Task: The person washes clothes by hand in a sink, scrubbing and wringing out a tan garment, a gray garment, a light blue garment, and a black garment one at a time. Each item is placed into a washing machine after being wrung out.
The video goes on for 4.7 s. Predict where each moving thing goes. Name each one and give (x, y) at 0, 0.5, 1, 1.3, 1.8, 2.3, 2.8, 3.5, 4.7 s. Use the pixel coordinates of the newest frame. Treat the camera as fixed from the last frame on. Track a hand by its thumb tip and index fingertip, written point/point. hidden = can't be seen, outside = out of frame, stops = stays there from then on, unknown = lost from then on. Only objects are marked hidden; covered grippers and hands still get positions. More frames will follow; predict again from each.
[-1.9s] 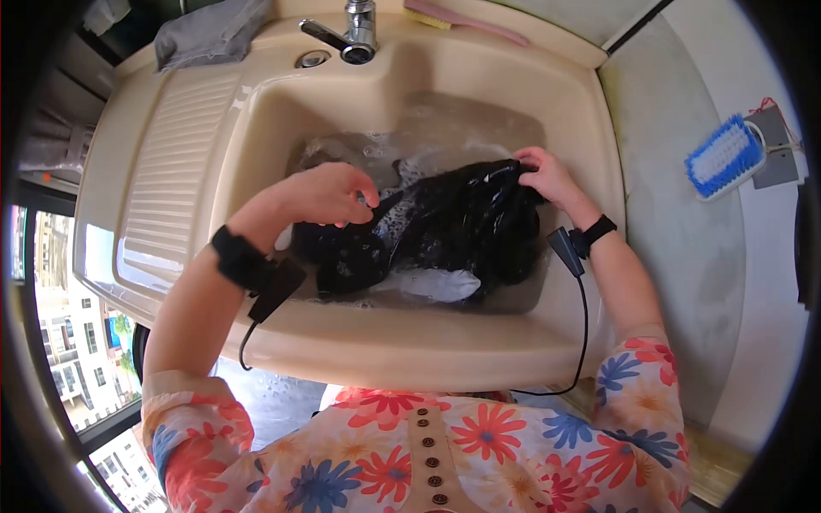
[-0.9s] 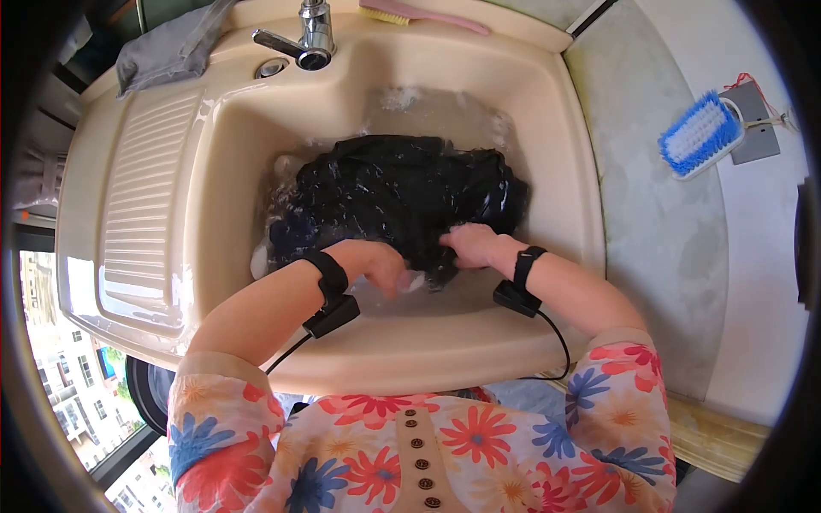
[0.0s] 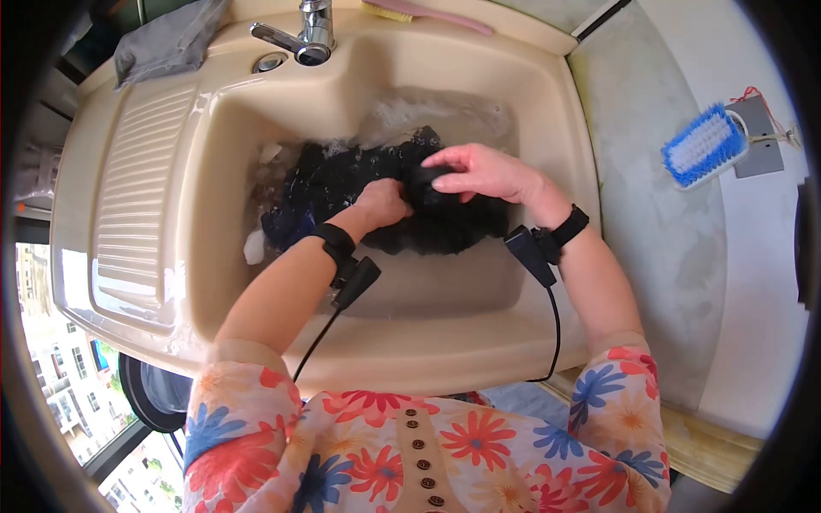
black garment: (408, 199) (404, 198) (421, 206) (423, 223) (423, 227) (428, 241) (427, 249) (412, 249) (388, 251)
left hand: (412, 213)/(405, 199) (341, 192)/(341, 176) (393, 222)/(405, 194) (380, 253)/(393, 245) (334, 214)/(344, 206) (383, 207)/(385, 188) (394, 238)/(400, 214) (383, 228)/(387, 206) (347, 208)/(351, 195)
right hand: (441, 187)/(429, 175) (455, 237)/(454, 213) (446, 195)/(450, 175) (449, 166)/(454, 160) (485, 141)/(479, 133) (458, 152)/(459, 139) (459, 204)/(453, 196) (431, 202)/(434, 183) (465, 196)/(465, 194)

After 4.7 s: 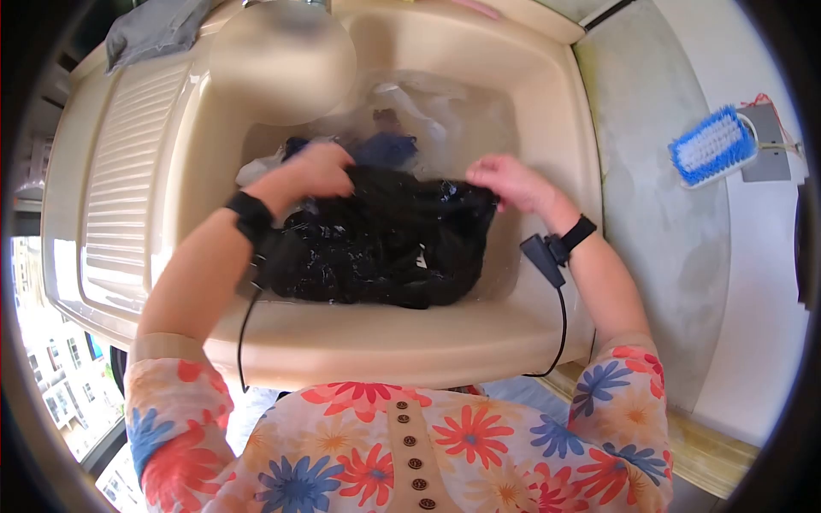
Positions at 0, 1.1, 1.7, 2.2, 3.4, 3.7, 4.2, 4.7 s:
black garment: (385, 237) (383, 207) (357, 185) (359, 180) (373, 156) (380, 158) (403, 157) (428, 160)
left hand: (343, 191)/(347, 177) (355, 257)/(361, 238) (300, 136)/(306, 110) (341, 140)/(349, 135) (285, 157)/(277, 158) (265, 157)/(270, 157) (302, 161)/(318, 159) (347, 184)/(355, 176)
right hand: (467, 181)/(466, 180) (419, 253)/(425, 234) (421, 162)/(421, 153) (417, 147)/(415, 144) (470, 152)/(467, 151) (486, 176)/(486, 157) (508, 155)/(508, 154) (571, 172)/(561, 166)

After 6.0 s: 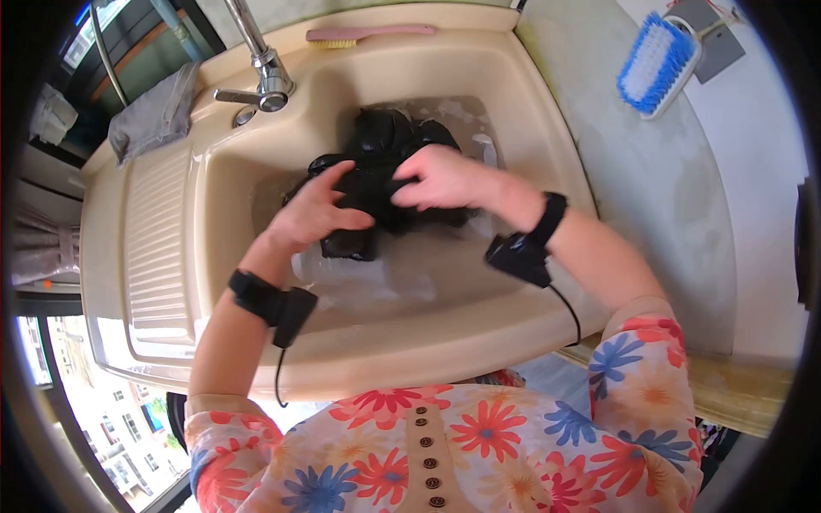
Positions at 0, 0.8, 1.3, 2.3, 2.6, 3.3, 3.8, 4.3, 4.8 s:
black garment: (378, 180) (253, 87) (118, 128) (301, 218) (303, 220) (324, 224) (313, 215) (353, 248) (328, 171)
right hand: (399, 197)/(403, 199) (411, 200)/(403, 127) (311, 237)/(300, 200) (312, 149)/(258, 106) (321, 164)/(280, 120) (331, 186)/(309, 159) (290, 177)/(279, 135) (316, 182)/(323, 164) (319, 253)/(308, 198)

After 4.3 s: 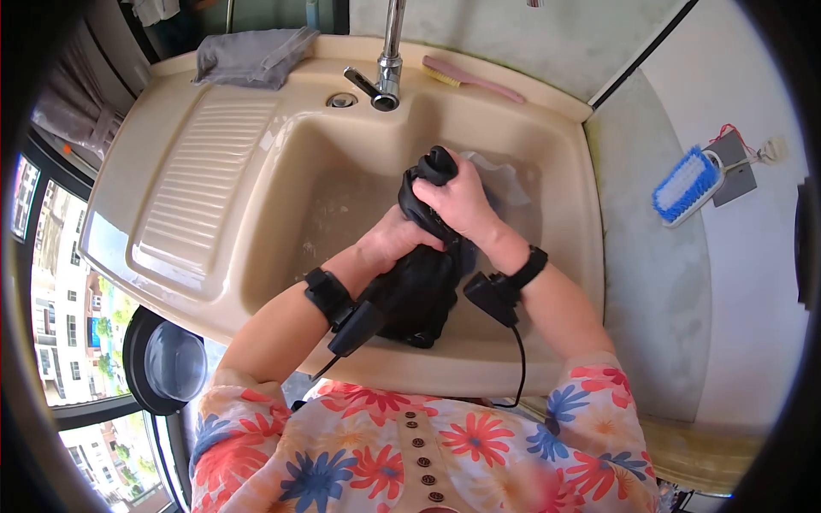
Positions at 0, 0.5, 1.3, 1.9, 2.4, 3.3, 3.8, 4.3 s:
black garment: (421, 250) (435, 180) (429, 188) (436, 223) (439, 237) (138, 318) (206, 392) hidden
left hand: (445, 249)/(450, 219) (450, 171)/(450, 156) (361, 178)/(409, 182) (426, 229)/(430, 221) (447, 257)/(449, 242) (130, 335)/(134, 317) (201, 396)/(203, 392) (218, 297)/(220, 291)
right hand: (414, 184)/(424, 173) (398, 241)/(399, 195) (433, 200)/(428, 171) (450, 208)/(433, 211) (457, 220)/(431, 225) (111, 307)/(106, 279) (176, 318)/(168, 284) (175, 318)/(184, 274)

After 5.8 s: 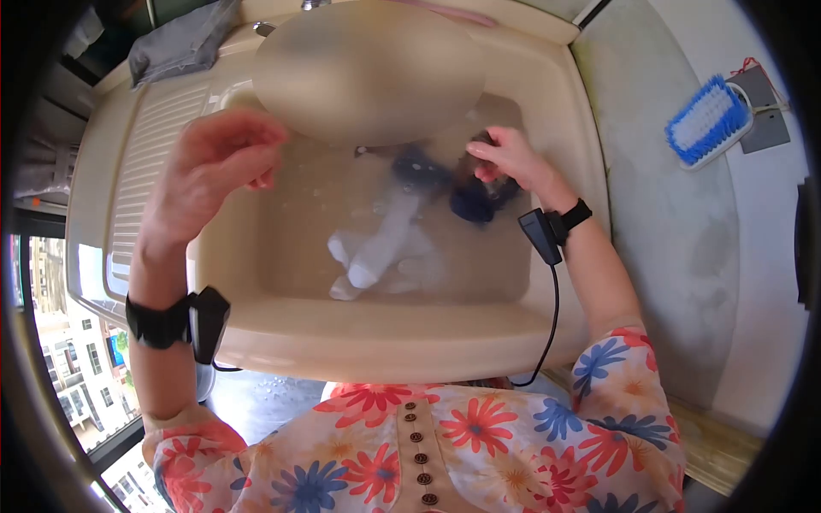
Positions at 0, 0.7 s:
left hand: (268, 151)/(280, 139) (394, 183)/(401, 173)
right hand: (472, 142)/(475, 156) (474, 221)/(477, 215)

